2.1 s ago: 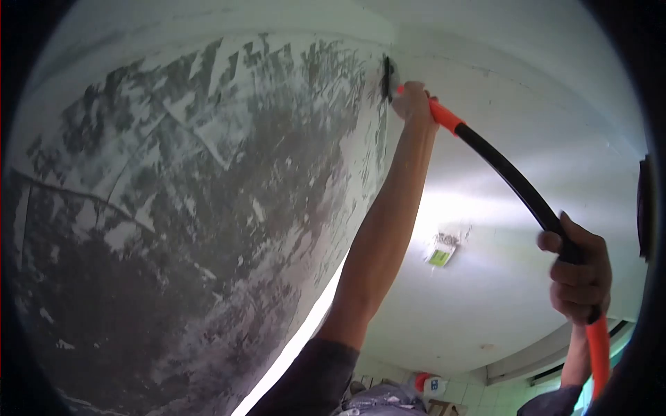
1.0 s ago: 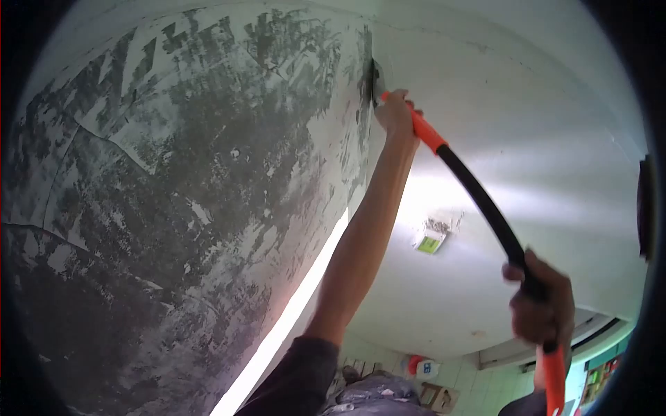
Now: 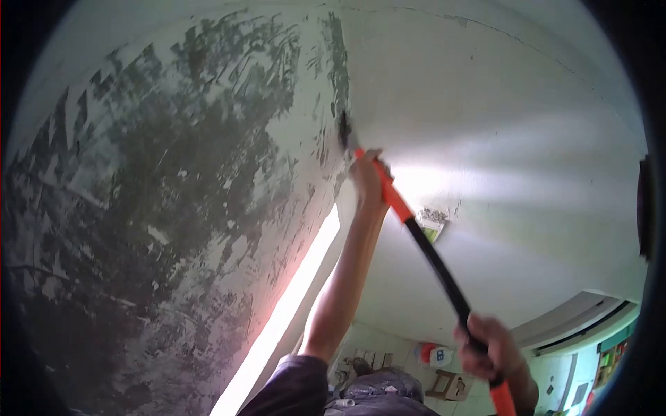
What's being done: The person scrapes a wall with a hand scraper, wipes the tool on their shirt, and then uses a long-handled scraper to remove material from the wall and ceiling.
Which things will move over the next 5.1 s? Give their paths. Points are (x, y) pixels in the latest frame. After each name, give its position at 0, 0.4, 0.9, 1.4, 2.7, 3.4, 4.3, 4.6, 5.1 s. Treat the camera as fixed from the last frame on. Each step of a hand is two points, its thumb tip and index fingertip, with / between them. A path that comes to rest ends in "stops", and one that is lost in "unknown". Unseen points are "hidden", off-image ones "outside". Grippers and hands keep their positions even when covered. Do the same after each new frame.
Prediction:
long-handled orange and black scraper: (427, 248) (420, 265) (417, 250) (416, 290) (406, 282) (423, 272) (448, 248) (451, 222) (455, 221)
left hand: (378, 153)/(379, 157) (376, 174)/(379, 175) (384, 167)/(386, 168) (364, 188)/(358, 200) (370, 173)/(367, 179) (368, 153)/(366, 156) (383, 119)/(377, 121) (371, 105)/(368, 107) (382, 93)/(378, 98)
right hand: (474, 314)/(460, 342) (466, 323)/(459, 350) (449, 310)/(447, 333) (463, 370)/(458, 389) (424, 376)/(431, 382) (478, 347)/(465, 376) (515, 342)/(492, 354) (530, 287)/(512, 314) (530, 333)/(501, 365)

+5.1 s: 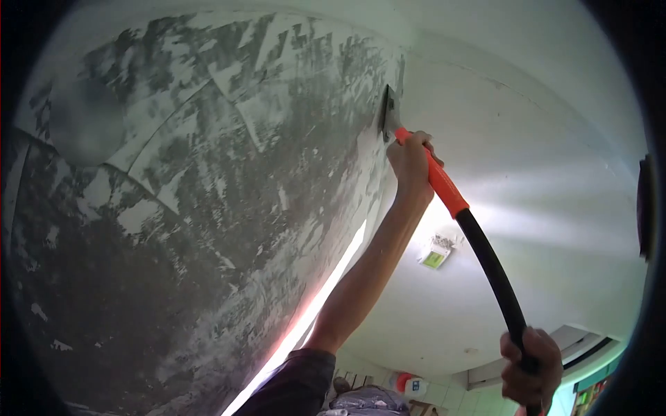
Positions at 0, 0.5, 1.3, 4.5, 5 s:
long-handled orange and black scraper: (481, 245) (497, 252) (517, 194) outside outside
left hand: (428, 137)/(425, 140) (419, 117)/(412, 120) (430, 96)/(426, 101) (452, 264)/(434, 271) (448, 300)/(429, 304)
right hand: (534, 328)/(512, 355) (553, 341)/(528, 354) (583, 280)/(559, 308) unknown

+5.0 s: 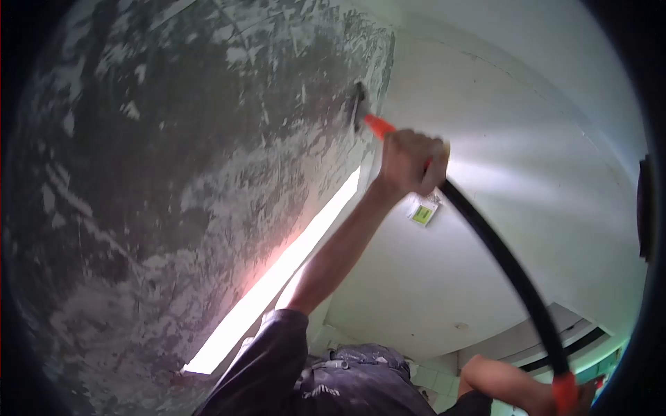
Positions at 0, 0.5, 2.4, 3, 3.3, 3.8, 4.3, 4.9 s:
long-handled orange and black scraper: (482, 229) (488, 223) (455, 228) (449, 240) (458, 245) (474, 220) (479, 178) (481, 144)
left hand: (439, 155)/(427, 161) (444, 155)/(434, 161) (420, 179)/(409, 182) (414, 200)/(400, 205) (421, 200)/(407, 205) (440, 172)/(413, 188) unknown

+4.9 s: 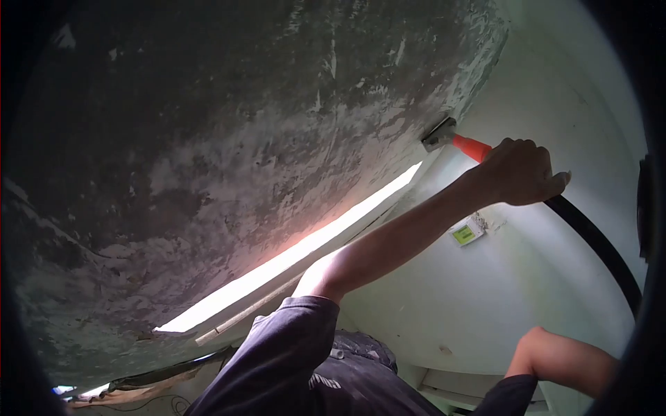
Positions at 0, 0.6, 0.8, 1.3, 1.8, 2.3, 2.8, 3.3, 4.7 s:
long-handled orange and black scraper: (574, 217) (569, 217) (577, 208) (575, 206) (560, 180) (546, 203) (470, 296) (348, 313) (348, 307)
left hand: (562, 177)/(522, 187) (542, 172)/(498, 180) (548, 166)/(506, 172) (549, 165)/(511, 168) (528, 138)/(505, 157) (518, 160)/(494, 173) (435, 265)/(417, 272) (281, 343)/(276, 343) (338, 318)/(344, 328)

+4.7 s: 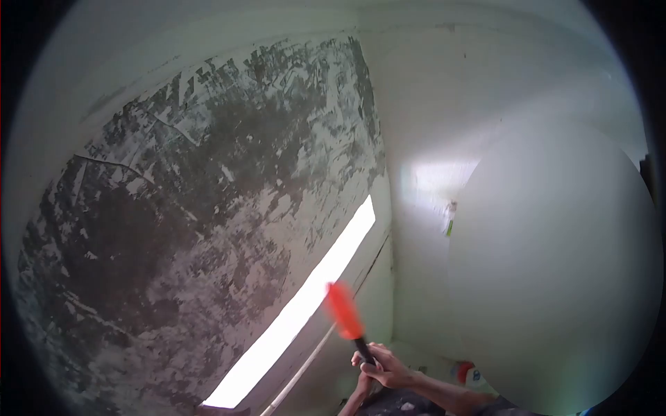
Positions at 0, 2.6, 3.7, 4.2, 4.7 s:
long-handled orange and black scraper: (362, 348) (304, 212) (338, 225) (344, 246) (337, 239)
left hand: (370, 361)/(382, 367) (300, 215)/(308, 234) (351, 221)/(341, 244) (355, 234)/(333, 264) (344, 231)/(338, 261)
right hand: (361, 365)/(358, 359) (317, 221)/(319, 200) (342, 222)/(332, 208) (349, 232)/(330, 222) (343, 238)/(328, 225)

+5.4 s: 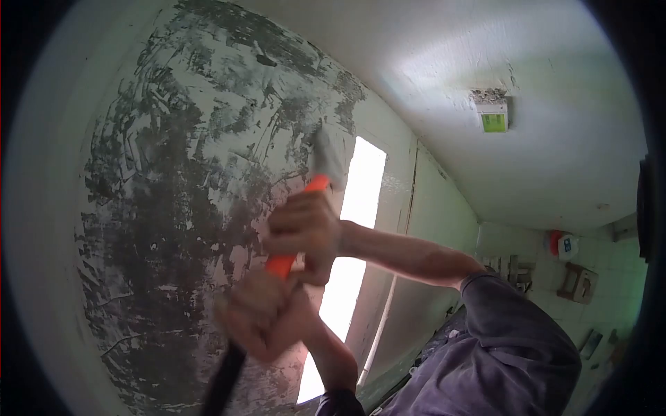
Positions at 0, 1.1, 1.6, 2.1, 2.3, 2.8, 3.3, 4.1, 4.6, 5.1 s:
long-handled orange and black scraper: (260, 305) (221, 238) (214, 259) (228, 248) (256, 234) (288, 248) (287, 283) (302, 265) (302, 265) (281, 252)
left hand: (232, 337)/(261, 341) (164, 276)/(202, 285) (178, 282)/(213, 302) (178, 246)/(222, 269) (208, 257)/(241, 279) (252, 284)/(283, 291) (297, 248)/(293, 283) (277, 293)/(304, 308) (254, 251)/(281, 273) (260, 276)/(289, 297)
right hand: (281, 290)/(270, 257) (243, 237)/(236, 194) (251, 234)/(237, 197) (258, 234)/(249, 194) (277, 224)/(266, 193) (305, 235)/(285, 202) (314, 254)/(279, 209) (325, 247)/(291, 207) (308, 252)/(290, 208) (305, 241)/(282, 204)

